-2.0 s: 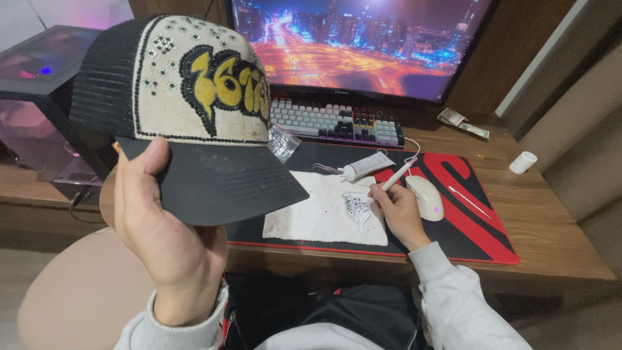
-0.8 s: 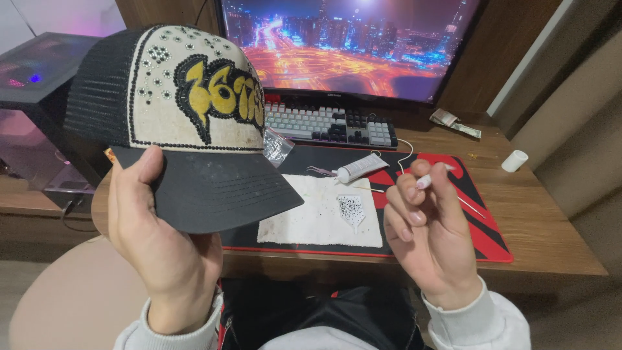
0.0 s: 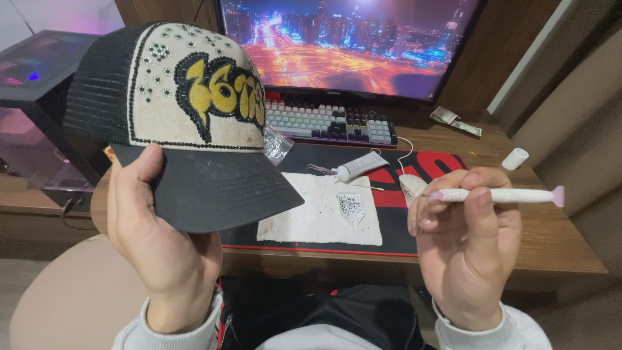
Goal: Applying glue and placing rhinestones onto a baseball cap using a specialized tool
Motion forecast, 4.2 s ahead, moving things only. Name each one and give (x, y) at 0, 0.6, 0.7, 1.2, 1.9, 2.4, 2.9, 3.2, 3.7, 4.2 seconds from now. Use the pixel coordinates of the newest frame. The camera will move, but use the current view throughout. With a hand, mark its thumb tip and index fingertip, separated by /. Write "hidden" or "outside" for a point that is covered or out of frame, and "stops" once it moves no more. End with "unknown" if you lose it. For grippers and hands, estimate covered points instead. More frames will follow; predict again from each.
black and cream baseball cap: (180, 123) (175, 122) (176, 123) (181, 124) (185, 127) (312, 172) (361, 196) stops
white rhinestone picker pen with pink end: (496, 195) (382, 177) (379, 177) (375, 181) (377, 179) (498, 178) (498, 249) (497, 252) (493, 254) (488, 251)
left hand: (147, 155)/(146, 144) (146, 153)/(142, 147) (144, 155)/(143, 147) (150, 155)/(152, 158) (155, 157)/(155, 136) (299, 198)/(284, 167) (362, 240)/(356, 191) (361, 242)/(356, 193) (361, 244)/(351, 195) (363, 243)/(358, 196)
right hand: (480, 192)/(466, 190) (359, 191)/(357, 193) (359, 191)/(358, 193) (355, 196)/(354, 199) (357, 195)/(357, 197) (433, 184)/(427, 189) (410, 222)/(408, 217) (411, 221)/(412, 217) (408, 220)/(409, 216) (407, 219)/(406, 215)

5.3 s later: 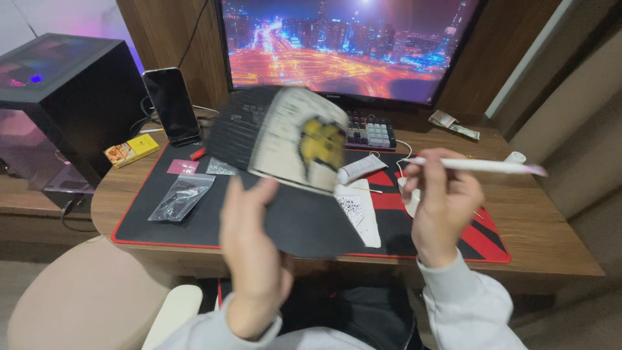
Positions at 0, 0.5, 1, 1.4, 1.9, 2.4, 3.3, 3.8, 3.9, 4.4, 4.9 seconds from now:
black and cream baseball cap: (287, 163) (208, 136) (221, 140) (223, 140) (228, 141) (237, 145) (361, 203) stops
white rhinestone picker pen with pink end: (474, 165) (383, 178) (381, 178) (379, 179) (380, 177) (405, 166) (502, 245) (498, 253) (498, 252) (496, 251) (493, 247)
left hand: (265, 190)/(258, 173) (188, 164)/(181, 132) (201, 167)/(196, 135) (204, 166)/(198, 136) (208, 168)/(202, 150) (219, 168)/(214, 148) (356, 249)/(351, 203) (358, 252)/(349, 200) (358, 252)/(342, 204) (358, 256)/(336, 208) (359, 247)/(359, 198)
right hand: (432, 155)/(425, 157) (360, 187)/(360, 189) (360, 188)/(362, 193) (360, 189)/(362, 194) (359, 189)/(361, 195) (382, 169)/(379, 174) (420, 219)/(419, 216) (415, 223)/(416, 219) (415, 224)/(418, 220) (414, 224)/(414, 221) (412, 220)/(414, 215)

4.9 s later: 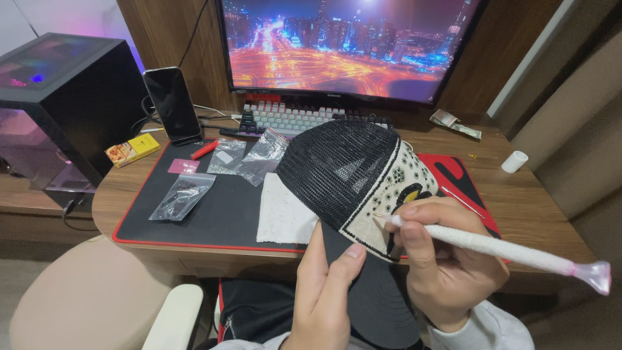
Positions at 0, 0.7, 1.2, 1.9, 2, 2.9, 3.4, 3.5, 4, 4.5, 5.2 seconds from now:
black and cream baseball cap: (358, 202) (359, 215) (358, 214) (359, 214) (359, 214) (337, 193) (221, 140) (229, 143) (246, 148) (253, 151) (256, 153)
white rhinestone picker pen with pink end: (496, 248) (466, 204) (469, 209) (469, 211) (469, 211) (457, 164) (385, 176) (383, 177) (383, 176) (383, 175) (388, 173)
left hand: (359, 248)/(360, 198) (353, 234)/(357, 193) (354, 233)/(357, 192) (355, 236)/(353, 192) (355, 235)/(350, 190) (320, 202)/(322, 180) (210, 168)/(201, 136) (217, 169)/(211, 143) (231, 174)/(227, 153) (238, 174)/(238, 152) (243, 174)/(240, 143)
right hand: (413, 220)/(415, 215) (394, 197)/(393, 197) (396, 198)/(393, 199) (394, 197)/(393, 201) (394, 198)/(392, 201) (425, 159)/(416, 169) (363, 182)/(364, 190) (363, 182)/(365, 194) (361, 184)/(363, 190) (361, 185)/(363, 191) (364, 181)/(367, 195)

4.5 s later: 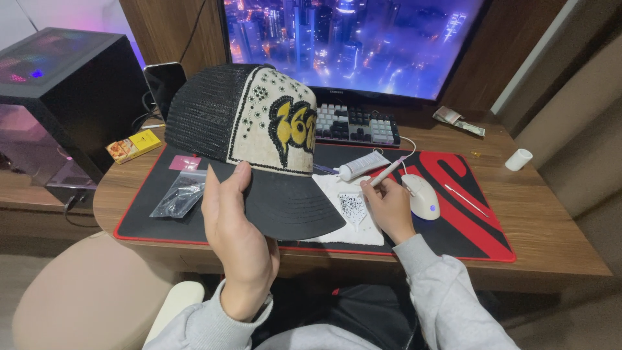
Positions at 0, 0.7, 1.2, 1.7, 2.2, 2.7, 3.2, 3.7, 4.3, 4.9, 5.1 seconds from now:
black and cream baseball cap: (255, 149) (258, 151) (333, 181) (364, 201) (361, 202) (361, 202) (362, 202) (363, 202) (361, 201) (348, 193) (291, 162)
white rhinestone picker pen with pink end: (385, 173) (390, 171) (506, 159) (502, 205) (499, 212) (498, 217) (496, 216) (494, 214) (497, 201) (490, 184) (504, 172)
left hand: (240, 172)/(240, 149) (245, 172)/(242, 141) (324, 199)/(333, 170) (358, 233)/(370, 210) (360, 237)/(368, 200) (359, 238)/(367, 202) (359, 236)/(370, 204) (361, 236)/(368, 192) (356, 233)/(363, 190) (341, 213)/(347, 180) (278, 185)/(249, 178)
right hand: (363, 183)/(364, 189) (366, 179)/(369, 193) (447, 159)/(441, 170) (424, 197)/(422, 197) (423, 204)/(420, 203) (420, 204)/(419, 205) (416, 203)/(417, 205) (416, 202)/(414, 205) (426, 198)/(420, 197) (431, 181)/(423, 184) (446, 164)/(440, 172)

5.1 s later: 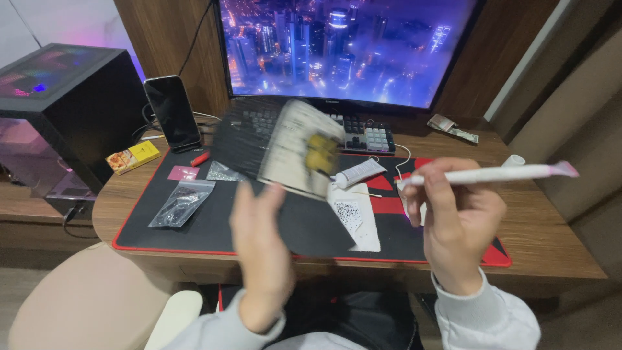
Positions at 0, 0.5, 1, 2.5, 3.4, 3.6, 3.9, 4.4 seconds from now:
black and cream baseball cap: (287, 170) (221, 153) (240, 155) (294, 176) (344, 203) stops
white rhinestone picker pen with pink end: (489, 175) (380, 177) (375, 181) (421, 159) (464, 248) stops
left hand: (274, 193)/(245, 186) (209, 177)/(200, 151) (225, 178)/(226, 165) (283, 193)/(263, 185) (342, 237)/(348, 194) (342, 238)/(347, 193) (343, 238)/(351, 196) (344, 239)/(352, 196)
right hand: (434, 169)/(429, 176) (354, 189)/(353, 190) (353, 191)/(354, 196) (394, 158)/(393, 160) (392, 223)/(394, 219) stops

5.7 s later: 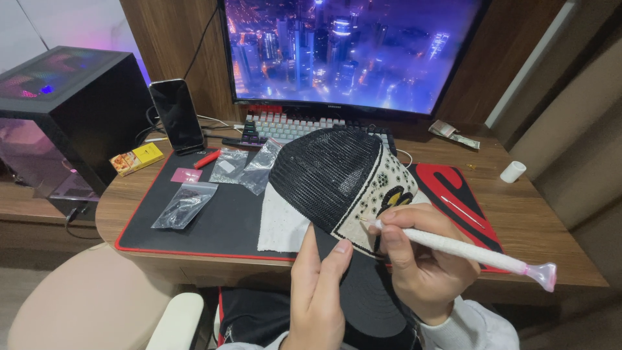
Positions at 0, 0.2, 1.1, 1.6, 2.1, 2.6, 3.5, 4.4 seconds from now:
black and cream baseball cap: (347, 207) (347, 207) (250, 162) (248, 159) (253, 163) (260, 165) (360, 209) (353, 212)
white rhinestone picker pen with pink end: (462, 250) (466, 242) (411, 168) (378, 185) (378, 184) (377, 185) (470, 209) (461, 216)
left hand: (345, 242)/(351, 199) (343, 238)/(350, 200) (234, 184)/(236, 164) (233, 179)/(236, 159) (241, 181)/(241, 154) (246, 181)/(246, 153) (350, 229)/(366, 208) (349, 229)/(365, 217)
right hand: (393, 225)/(394, 222) (398, 221)/(398, 218) (378, 170)/(377, 173) (357, 194)/(358, 199) (357, 195)/(359, 200) (356, 196)/(359, 201) (400, 199)/(397, 201) (393, 203)/(393, 205)

